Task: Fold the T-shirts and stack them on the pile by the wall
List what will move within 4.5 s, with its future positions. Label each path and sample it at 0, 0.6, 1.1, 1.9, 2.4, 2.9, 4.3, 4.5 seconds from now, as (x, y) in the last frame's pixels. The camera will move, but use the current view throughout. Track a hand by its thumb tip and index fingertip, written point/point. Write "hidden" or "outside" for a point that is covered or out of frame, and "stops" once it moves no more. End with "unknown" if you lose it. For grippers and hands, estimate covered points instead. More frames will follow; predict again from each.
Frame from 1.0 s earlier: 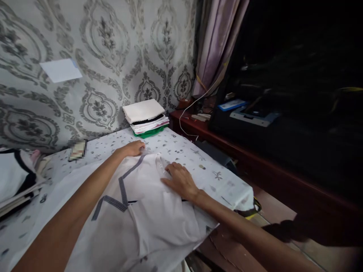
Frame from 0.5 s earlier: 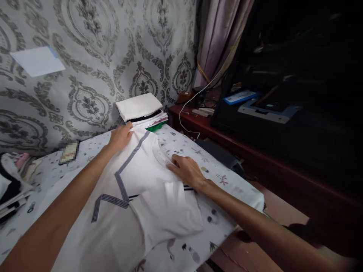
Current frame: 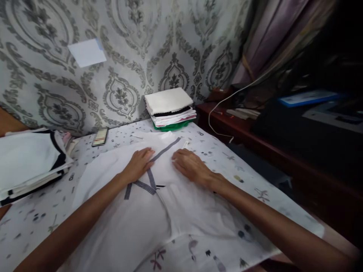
white T-shirt with dark zigzag stripes: (142, 193) (142, 189) (143, 188) (142, 185) (143, 185) (142, 186) (138, 192) (136, 191)
left hand: (152, 160)/(155, 152) (104, 153)/(104, 153) unknown
right hand: (174, 161)/(173, 162) (160, 147)/(158, 143) (160, 148)/(158, 144) (161, 147)/(158, 146) (161, 147)/(158, 146) (161, 147)/(158, 142) (193, 209)/(186, 193) (193, 208)/(190, 197)

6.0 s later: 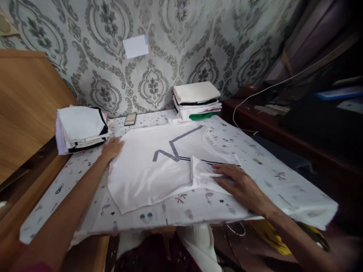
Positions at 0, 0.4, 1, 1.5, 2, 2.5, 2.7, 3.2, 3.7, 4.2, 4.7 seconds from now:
white T-shirt with dark zigzag stripes: (164, 158) (167, 160) (175, 160) (175, 157) (168, 163) (168, 161) (170, 156) (168, 162) (168, 163) (168, 164) (169, 167)
left hand: (125, 141)/(122, 138) (128, 165)/(127, 155) (213, 172)/(212, 159) (233, 205)/(239, 183) (139, 133)/(138, 129) (137, 127)/(136, 129) (134, 134)/(135, 137) (132, 147)/(134, 149) (158, 142)/(162, 136) (198, 150)/(204, 155) (205, 157)/(212, 152)
right hand: (216, 177)/(213, 174) (220, 179)/(215, 177) (252, 241)/(238, 236) (233, 175)/(224, 170) (187, 113)/(188, 114) (193, 108)/(197, 109) (205, 108)/(212, 111) (214, 150)/(212, 153) (207, 129)/(202, 126) (206, 127)/(204, 126) (212, 126)/(207, 123)

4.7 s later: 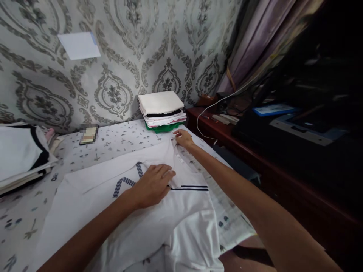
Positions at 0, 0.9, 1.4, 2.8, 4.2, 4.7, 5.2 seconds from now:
white T-shirt with dark zigzag stripes: (132, 199) (135, 199) (133, 202) (132, 208) (122, 187) (123, 190) (123, 192)
left hand: (168, 186)/(175, 177) (69, 192)/(77, 188) (145, 172)/(156, 164) (110, 255)/(115, 244) unknown
right hand: (176, 139)/(172, 135) (166, 153)/(165, 145) (164, 166)/(159, 165) (208, 256)/(198, 227) (194, 160)/(193, 165) (200, 181)/(203, 185) (197, 178)/(193, 174)

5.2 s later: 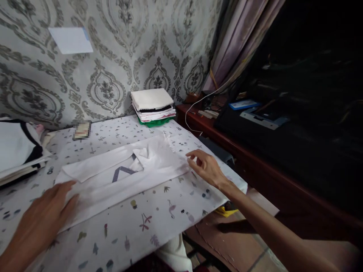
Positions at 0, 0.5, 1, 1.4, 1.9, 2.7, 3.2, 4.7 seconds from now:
left hand: (83, 187)/(84, 179) (132, 151)/(133, 153) (144, 157)/(146, 149) (145, 162)/(144, 153) (145, 162)/(146, 153) (74, 177)/(79, 166) (63, 165)/(69, 163) (70, 165)/(66, 165)
right hand: (187, 160)/(183, 158) (157, 151)/(153, 146) (155, 153)/(152, 147) (188, 138)/(182, 142) (189, 168)/(192, 171) (95, 207)/(91, 198) (90, 181)/(87, 172) (62, 227)/(59, 225)

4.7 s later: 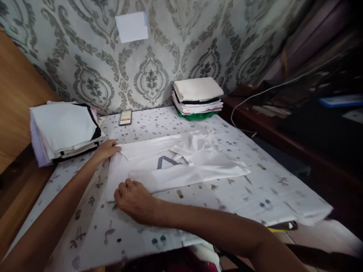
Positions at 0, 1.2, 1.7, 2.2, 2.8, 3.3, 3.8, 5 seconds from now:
white T-shirt with dark zigzag stripes: (170, 162) (190, 159) (189, 159) (188, 160) (188, 160) (190, 160) (194, 160) (191, 161)
left hand: (121, 148)/(117, 148) (167, 133)/(164, 134) (159, 132)/(158, 136) (155, 137)/(155, 139) (150, 138)/(150, 137) (160, 186)/(161, 171) (160, 183)/(160, 179) (158, 165)/(151, 166)
right hand: (123, 198)/(120, 196) (183, 176)/(180, 175) (189, 160)/(184, 153) (166, 134)/(164, 134) (162, 140)/(157, 137) (154, 148)/(148, 143) (152, 148)/(148, 143) (155, 154)/(155, 144)

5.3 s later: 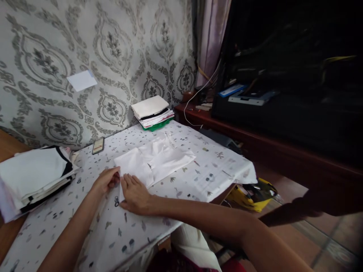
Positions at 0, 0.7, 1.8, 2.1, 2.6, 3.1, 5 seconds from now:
white T-shirt with dark zigzag stripes: (152, 163) (165, 152) (168, 150) (169, 155) (172, 155) (139, 177) (124, 197)
right hand: (119, 205)/(119, 178) (156, 156)/(148, 148) (181, 143)/(175, 138) (156, 141)/(154, 141) (164, 138)/(163, 136) (154, 159)/(160, 156) (133, 168)/(135, 164)

